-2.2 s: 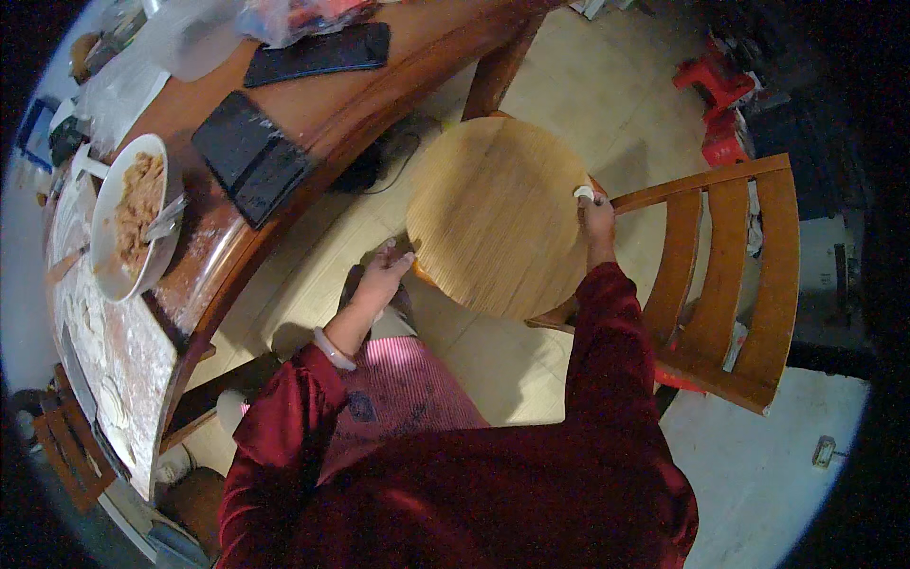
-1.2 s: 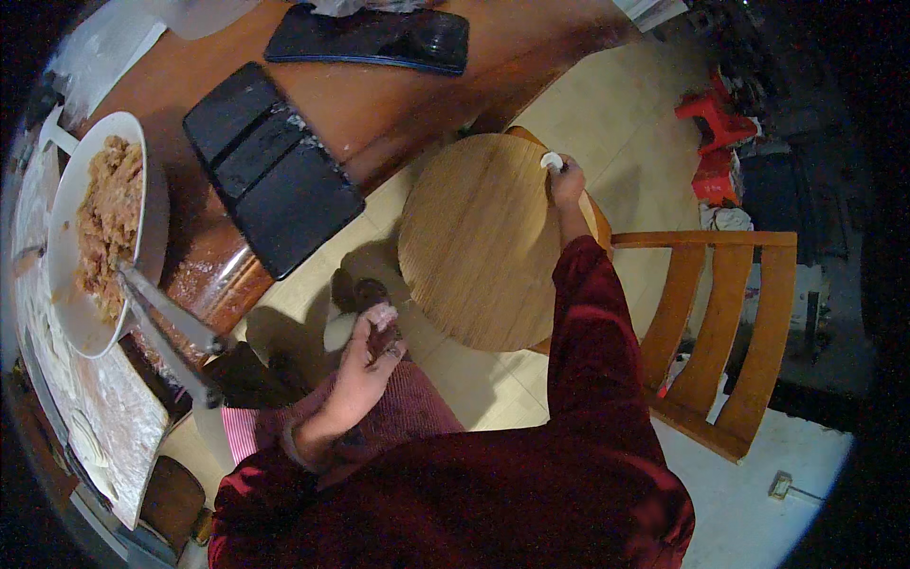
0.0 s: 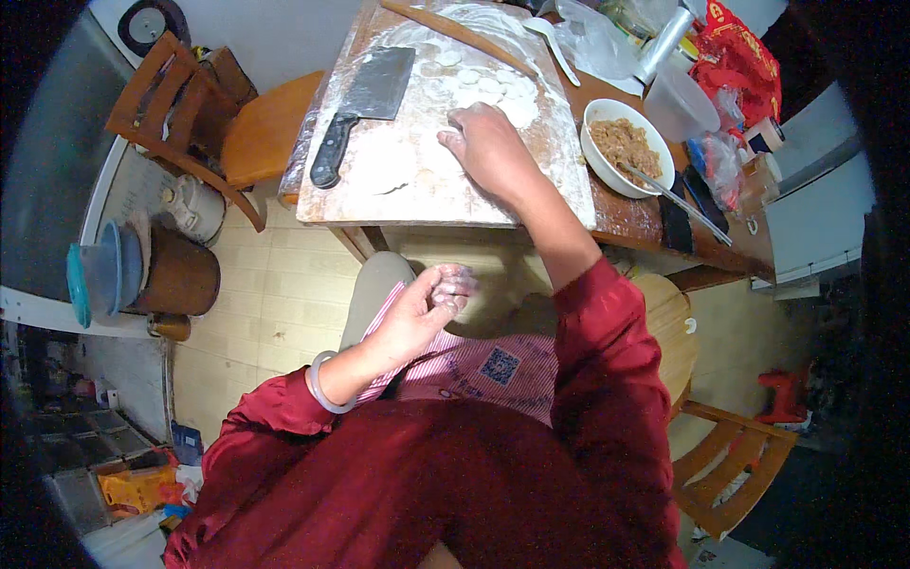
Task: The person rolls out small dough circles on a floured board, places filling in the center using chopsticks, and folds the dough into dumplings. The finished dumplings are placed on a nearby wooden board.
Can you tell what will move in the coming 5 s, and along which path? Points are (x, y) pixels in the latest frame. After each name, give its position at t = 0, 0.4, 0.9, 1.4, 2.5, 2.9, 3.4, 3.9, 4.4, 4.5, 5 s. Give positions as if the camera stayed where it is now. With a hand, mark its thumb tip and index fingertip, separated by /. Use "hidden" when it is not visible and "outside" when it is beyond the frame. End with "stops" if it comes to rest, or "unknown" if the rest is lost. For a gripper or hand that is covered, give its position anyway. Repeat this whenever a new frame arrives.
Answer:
round dumpling wrapper: (458, 139) (458, 125) (491, 208) (529, 225) (557, 177) (556, 157) (568, 157) (566, 157) (567, 143) (569, 141) (579, 144)
pair of metal chopsticks: (671, 198) (671, 198) (671, 198) (671, 198) (687, 181) (697, 185) (675, 203) (672, 200) (683, 183) (691, 188) (699, 188)
left hand: (462, 301)/(467, 275) (442, 286)/(449, 259) (478, 201)/(489, 187) (513, 212)/(528, 215) (546, 152)/(555, 160) (545, 141)/(551, 140) (560, 142)/(566, 141) (555, 142)/(562, 139) (556, 129)/(565, 124) (559, 126)/(568, 122) (572, 129)/(575, 123)
right hand: (454, 135)/(459, 120) (447, 134)/(449, 111) (510, 213)/(519, 186) (546, 217)/(543, 211) (685, 153)/(670, 167) (706, 169)/(682, 174) (674, 187)/(651, 190) (687, 188)/(662, 186) (711, 187)/(686, 178) (714, 187)/(690, 177) (723, 190)/(698, 179)

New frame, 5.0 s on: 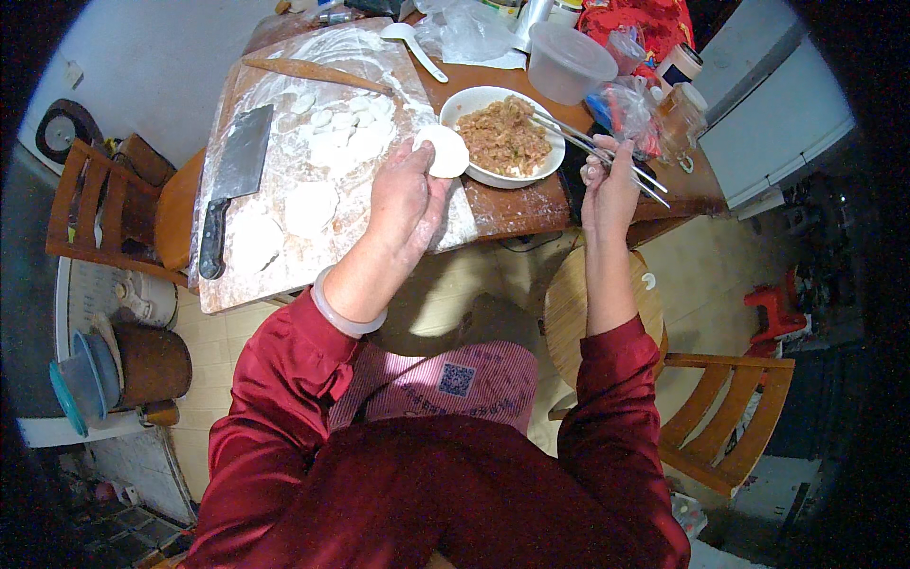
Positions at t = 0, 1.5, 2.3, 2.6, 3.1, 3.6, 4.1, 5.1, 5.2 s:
round dumpling wrapper: (442, 152) (457, 172) (446, 191) (442, 196) (439, 208) (434, 209) (424, 214) (413, 270) (404, 277)
pair of metal chopsticks: (597, 152) (553, 196) (555, 211) (546, 218) (541, 224) (533, 235) (536, 220) (563, 185) (563, 185)
left hand: (427, 140)/(435, 131) (424, 143)/(457, 141) (406, 166)/(440, 160) (401, 170)/(443, 165) (399, 176)/(440, 176) (396, 179)/(431, 174) (387, 185)/(419, 177) (414, 280)/(430, 245) (420, 296)/(428, 256)
right hand: (629, 144)/(598, 140) (624, 179)/(592, 192) (624, 201)/(592, 211) (616, 210)/(585, 222) (616, 204)/(583, 221) (602, 210)/(568, 224) (609, 196)/(576, 212) (434, 281)/(438, 271) (427, 282)/(430, 272)

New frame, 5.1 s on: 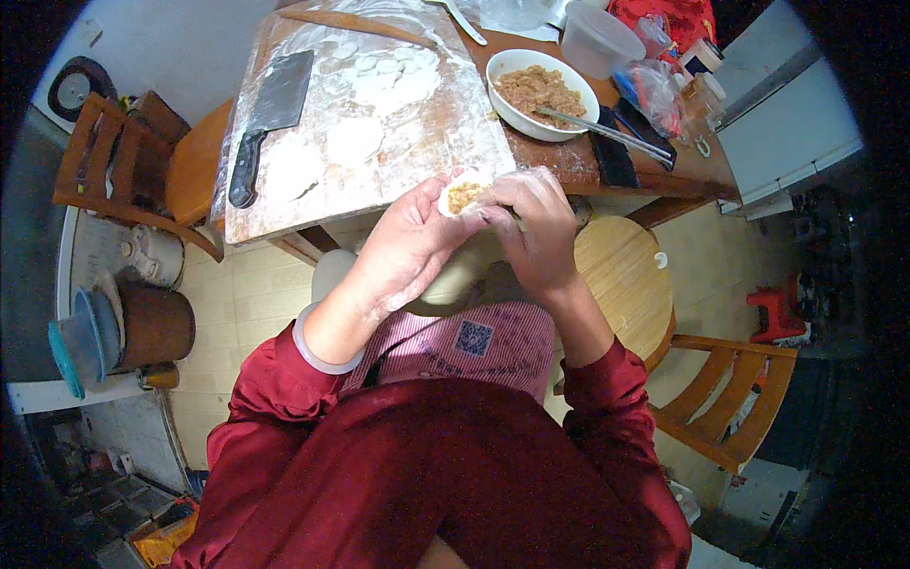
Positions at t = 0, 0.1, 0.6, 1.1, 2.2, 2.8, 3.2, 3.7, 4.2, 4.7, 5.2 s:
round dumpling wrapper: (464, 198) (454, 204) (430, 223) (421, 207) (427, 215) (431, 219) (433, 225) (440, 223) (444, 228) stops
left hand: (466, 205)/(480, 177) (469, 223)/(477, 187) (445, 231)/(437, 185) (422, 218)/(414, 181) (426, 230)/(423, 192) (441, 234)/(436, 192) (441, 236)/(436, 185) (453, 244)/(458, 210) (449, 247)/(453, 220) (455, 246)/(458, 221) (457, 246)/(466, 227)
right hand: (483, 209)/(487, 201) (477, 209)/(481, 201) (452, 213)/(457, 202) (450, 222)/(462, 198) (461, 214)/(464, 203) (469, 213)/(468, 201) (454, 226)/(453, 211) (465, 222)/(466, 210) (462, 225)/(460, 213) (462, 222)/(462, 213) (461, 229)/(459, 217)

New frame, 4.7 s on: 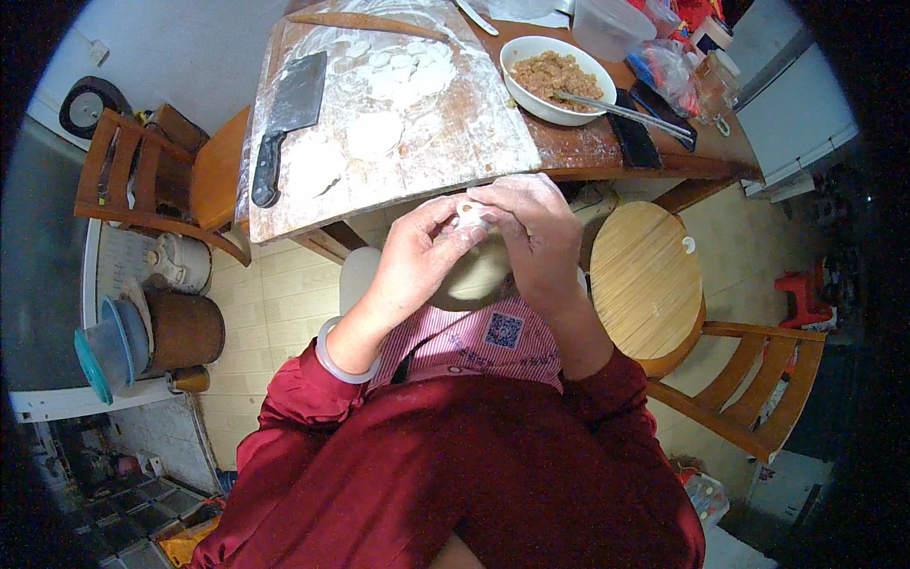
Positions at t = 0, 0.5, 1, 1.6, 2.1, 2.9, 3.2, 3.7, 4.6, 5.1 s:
round dumpling wrapper: (471, 215) (471, 222) (480, 224) (473, 227) (466, 215) (455, 202) (453, 196) (448, 196) (485, 222) (670, 253)
left hand: (481, 234)/(483, 209) (483, 233)/(491, 214) (477, 232)/(485, 216) (472, 222)/(485, 213) (452, 208)/(474, 199) (431, 204)/(445, 182) (439, 212)/(447, 181) (435, 212)/(438, 178) (469, 242)/(482, 198) (522, 260)/(516, 214)
right hand: (487, 208)/(486, 199) (486, 216)/(483, 204) (493, 202)/(488, 194) (486, 205)/(485, 197) (490, 200)/(489, 195) (488, 201)/(488, 209) (488, 205)/(483, 221) (480, 209)/(482, 197) (470, 227)/(483, 177) (660, 255)/(668, 250)

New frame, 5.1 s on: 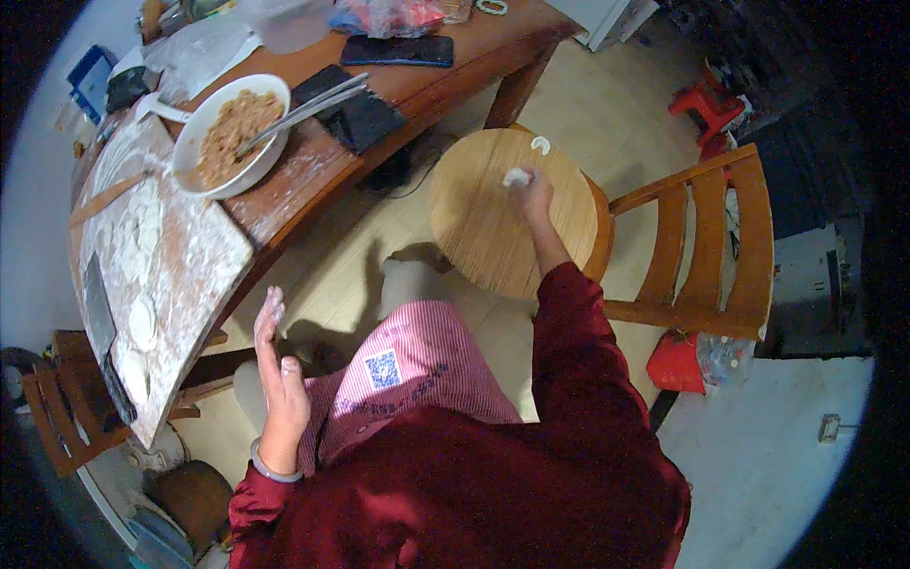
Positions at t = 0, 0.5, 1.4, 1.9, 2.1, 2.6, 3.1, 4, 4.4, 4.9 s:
round dumpling wrapper: (516, 176) (537, 157) stops
round dumpling wrapper: hidden hidden (155, 310) (153, 303) (148, 292) (169, 356) (207, 322) (198, 232) (205, 209) (196, 209)
pair of metal chopsticks: (301, 112) (301, 112) (301, 112) (301, 112) (301, 112) (301, 112) (301, 112) (277, 40) (252, 73) (248, 105)
left hand: (293, 359)/(279, 302) (329, 303)/(317, 272) (292, 324)/(278, 299) (227, 389)/(218, 370) (221, 392)/(213, 374) (159, 361)/(156, 327) (192, 328)/(190, 296) (182, 228)/(197, 208) (191, 207)/(204, 189) (184, 209)/(192, 191)
right hand: (513, 180)/(519, 169) (539, 158)/(545, 154) (366, 225)/(361, 219) (154, 301)/(150, 289) (149, 291)/(145, 280) (160, 337)/(157, 318) (206, 296)/(203, 284) (252, 18)/(271, 48) (232, 63)/(246, 86) (222, 96)/(236, 108)

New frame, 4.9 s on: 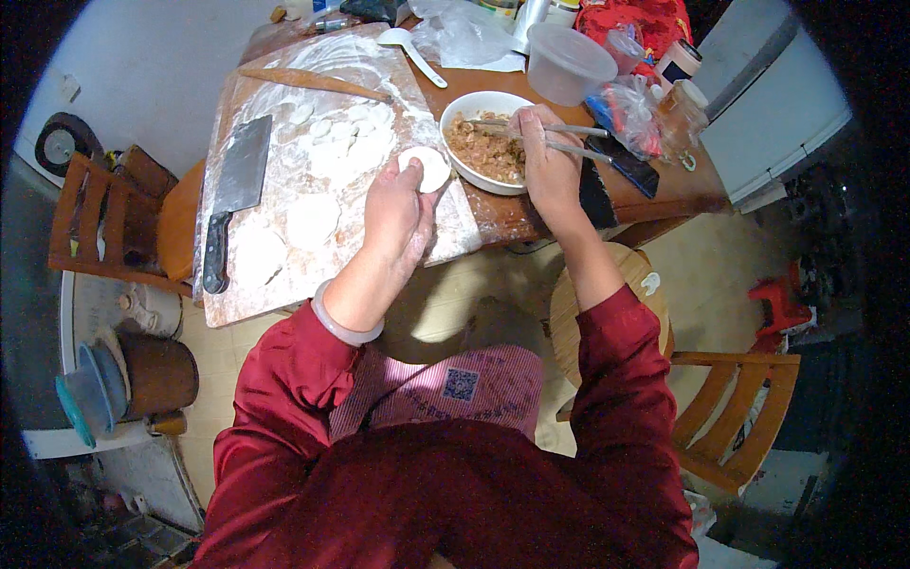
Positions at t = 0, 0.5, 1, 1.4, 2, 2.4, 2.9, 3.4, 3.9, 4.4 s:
round dumpling wrapper: (425, 169) (429, 160) (433, 158) (429, 157) (430, 163) (428, 164) (418, 167) (410, 185) (408, 196) (403, 218)
pair of metal chopsticks: (540, 137) (559, 152) (547, 184) (464, 249) (511, 215) (521, 177) (528, 183) (528, 187) (520, 202) (519, 210)
left hand: (412, 160)/(424, 150) (421, 151)/(427, 140) (421, 147)/(428, 136) (404, 146)/(431, 143) (402, 150)/(423, 137) (397, 151)/(418, 140) (388, 156)/(409, 145) (376, 169)/(399, 160) (370, 172)/(405, 163) (368, 189)/(404, 183)
right hand: (526, 112)/(517, 124) (550, 128)/(534, 146) (536, 162)/(518, 173) (437, 257)/(445, 240) (493, 197)/(486, 197) (533, 155)/(506, 165) (537, 160)/(505, 166) (564, 160)/(526, 174) (565, 172)/(525, 193) (570, 176)/(534, 196)

